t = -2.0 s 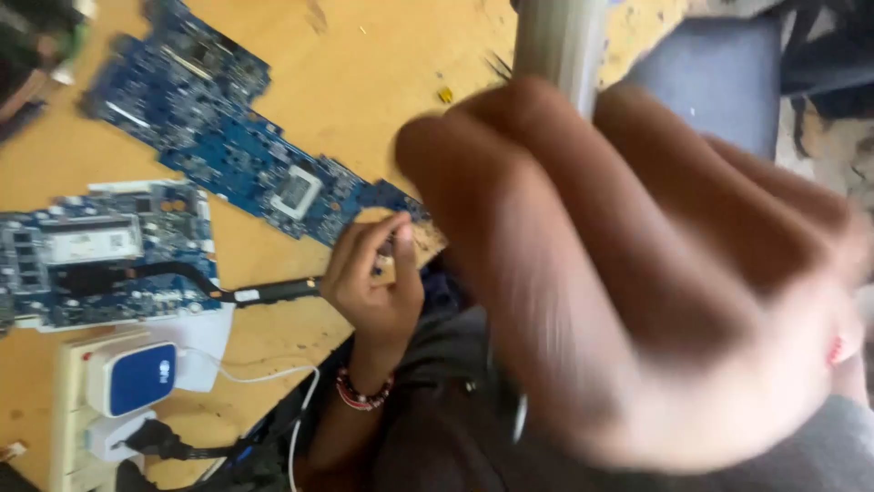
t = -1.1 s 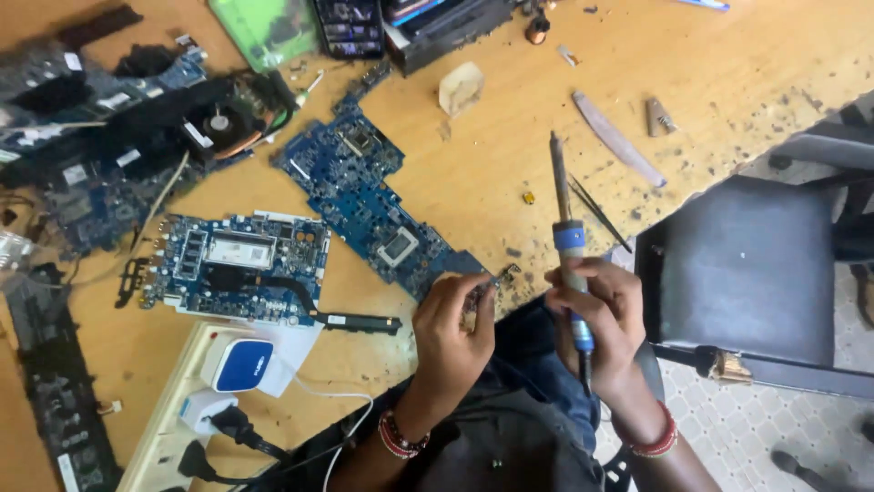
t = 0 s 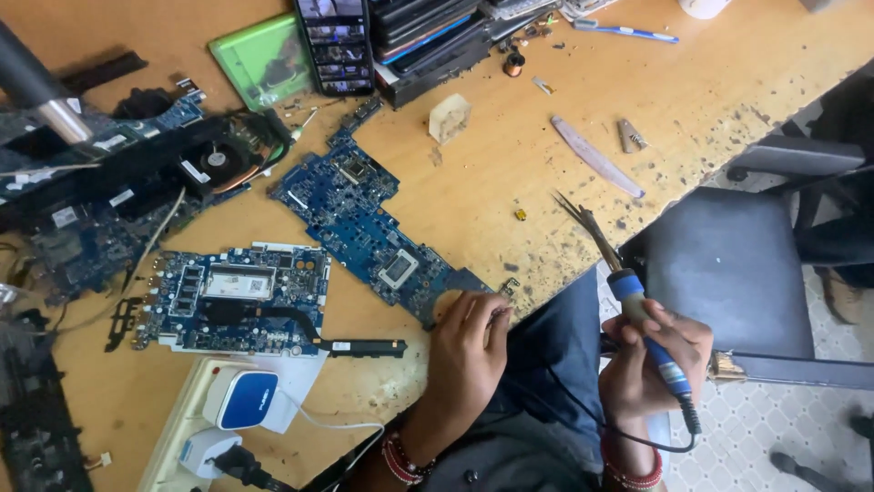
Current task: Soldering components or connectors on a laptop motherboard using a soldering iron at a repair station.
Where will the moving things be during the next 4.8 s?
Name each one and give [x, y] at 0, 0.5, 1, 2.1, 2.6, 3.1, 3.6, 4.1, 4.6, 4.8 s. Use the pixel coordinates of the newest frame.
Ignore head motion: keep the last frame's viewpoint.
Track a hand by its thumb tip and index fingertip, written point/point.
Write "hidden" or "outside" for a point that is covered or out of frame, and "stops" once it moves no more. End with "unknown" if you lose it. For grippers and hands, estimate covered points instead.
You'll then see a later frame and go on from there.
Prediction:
blue and grey soldering iron: [628, 292] [630, 297] [640, 314] [617, 336] [606, 342] stops
left hand: [507, 311]/[508, 309] [495, 308]/[499, 308] [494, 301]/[497, 307] [490, 308]/[499, 301] [490, 305]/[496, 298] [487, 299]/[493, 300] [486, 298]/[492, 298] [487, 299]/[494, 299] stops
right hand: [637, 331]/[647, 330] [637, 335]/[648, 331] [656, 359]/[677, 353] [666, 363]/[667, 351] [659, 369]/[657, 355] [656, 372]/[655, 358] [649, 367]/[649, 354] [649, 367]/[647, 355] [661, 369]/[659, 357] [650, 362]/[653, 355]

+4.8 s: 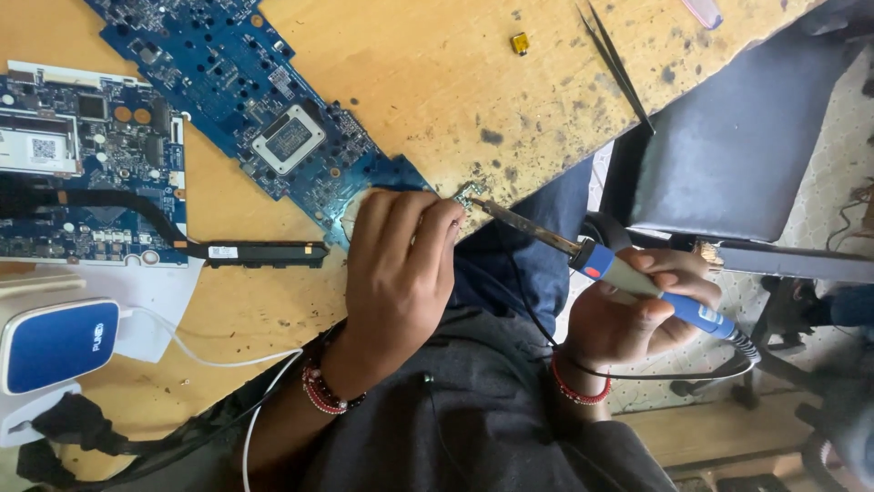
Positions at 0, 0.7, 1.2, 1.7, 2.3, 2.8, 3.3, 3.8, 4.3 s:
small piece of solder wire: [456, 212] [444, 221] stops
right hand: [666, 309]/[664, 289] [661, 311]/[660, 291] [661, 318]/[660, 293] [663, 319]/[663, 298] [654, 323]/[662, 300] [651, 329]/[658, 310] [650, 331]/[656, 315] stops

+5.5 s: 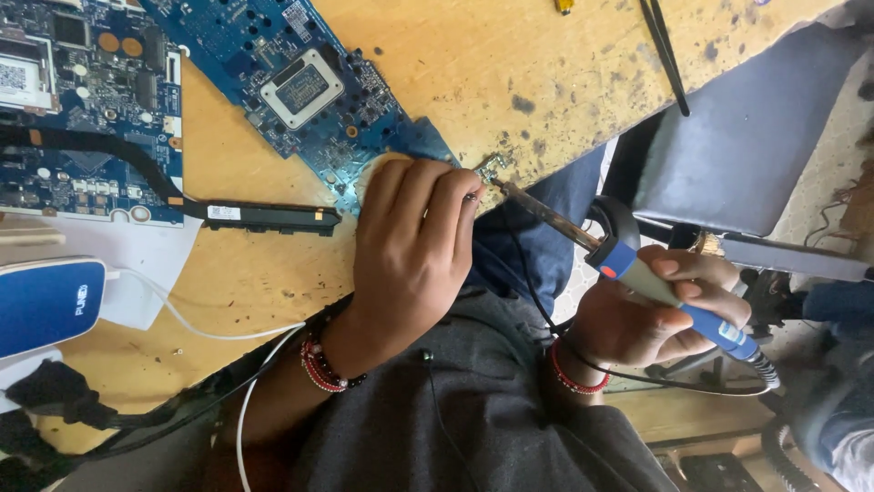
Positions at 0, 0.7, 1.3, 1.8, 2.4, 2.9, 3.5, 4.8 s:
right hand: [682, 322]/[684, 303] [686, 322]/[684, 303] [687, 323]/[689, 306] [683, 321]/[684, 303] [683, 315]/[686, 296] [687, 312]/[685, 293] [694, 310]/[690, 296] [699, 297]/[700, 280]

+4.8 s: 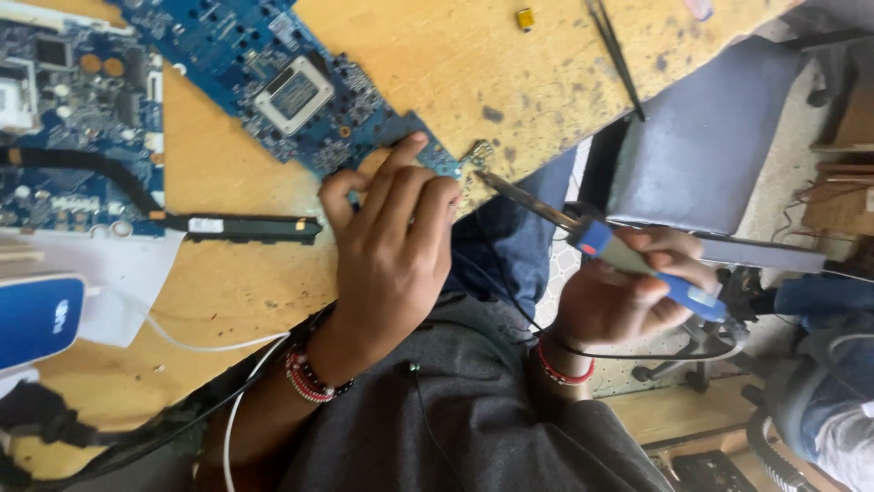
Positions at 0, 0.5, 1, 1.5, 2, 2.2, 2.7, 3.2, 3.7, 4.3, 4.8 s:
blue and grey soldering iron: [601, 245] [732, 209] [654, 202] [615, 202] [767, 161] [719, 158] [640, 190] [639, 189] [571, 156] [556, 152] [666, 158]
small piece of solder wire: [453, 202] [453, 200] [450, 196] [447, 193] hidden hidden hidden [465, 161] [507, 208] [504, 223] [466, 197]
left hand: [449, 183]/[458, 200] [454, 180]/[454, 202] [454, 203]/[455, 206] [447, 204]/[476, 183] [465, 189]/[466, 182] [462, 178]/[462, 183] [469, 174]/[471, 172] [470, 180]/[472, 165] [493, 205]/[496, 204] [498, 217]/[496, 217] [465, 176]/[468, 184]
right hand: [664, 285]/[665, 269] [752, 284]/[770, 264] [672, 266]/[688, 240] [642, 264]/[647, 239] [775, 215]/[809, 214] [770, 204]/[796, 201] [699, 227]/[713, 208] [698, 224]/[706, 204] [532, 222]/[543, 227] [509, 220]/[512, 219] [639, 194]/[655, 218]

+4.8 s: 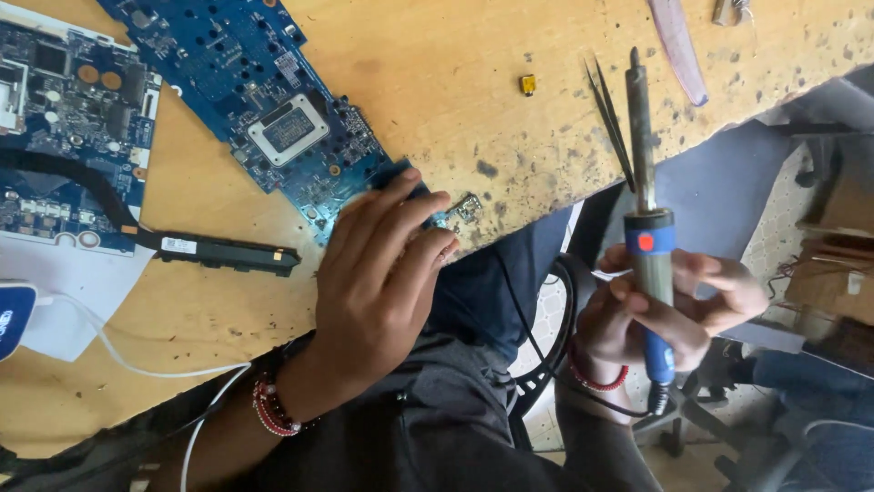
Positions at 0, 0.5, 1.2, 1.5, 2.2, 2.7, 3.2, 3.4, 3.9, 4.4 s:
blue and grey soldering iron: [650, 243] [635, 274] [607, 273] [605, 276] [596, 286] [602, 283] [599, 284] [596, 285] [601, 287] [623, 261]
left hand: [449, 234]/[452, 242] [451, 220]/[452, 225] [453, 213]/[449, 216] stops
right hand: [621, 274]/[634, 300] [667, 316]/[705, 303] [637, 305]/[679, 293] [633, 309]/[676, 296] [618, 324]/[667, 317] [626, 321]/[671, 312] [621, 320]/[666, 309] [615, 320]/[663, 313] [621, 328]/[665, 314] [668, 278]/[689, 262]

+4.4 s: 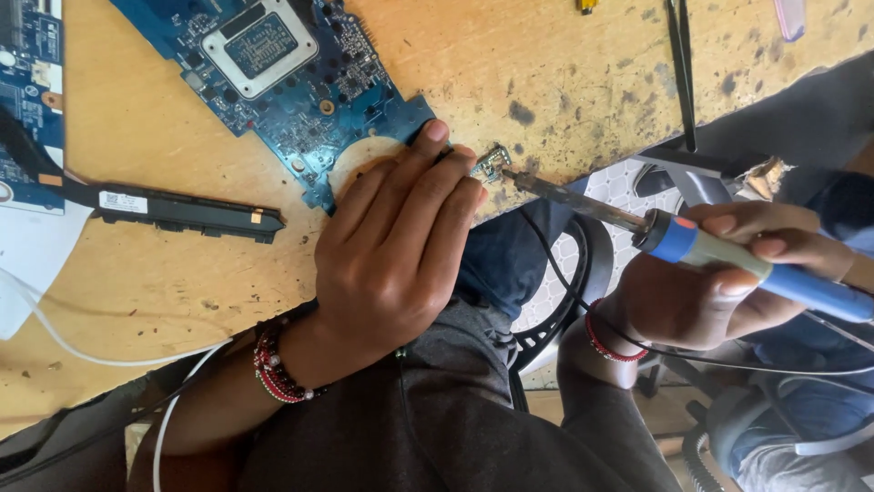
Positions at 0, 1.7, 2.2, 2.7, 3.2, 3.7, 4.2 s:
left hand: [480, 178]/[476, 179] [463, 156]/[458, 208] [461, 159]/[457, 207] [461, 161]/[457, 206] [459, 158]/[455, 211] [462, 157]/[456, 213] [462, 158]/[456, 205]
right hand: [740, 269]/[764, 249] [771, 233]/[779, 257] [768, 215]/[804, 256] [783, 323]/[759, 278] [788, 280]/[782, 268] [795, 315]/[764, 272] [801, 309]/[772, 265]

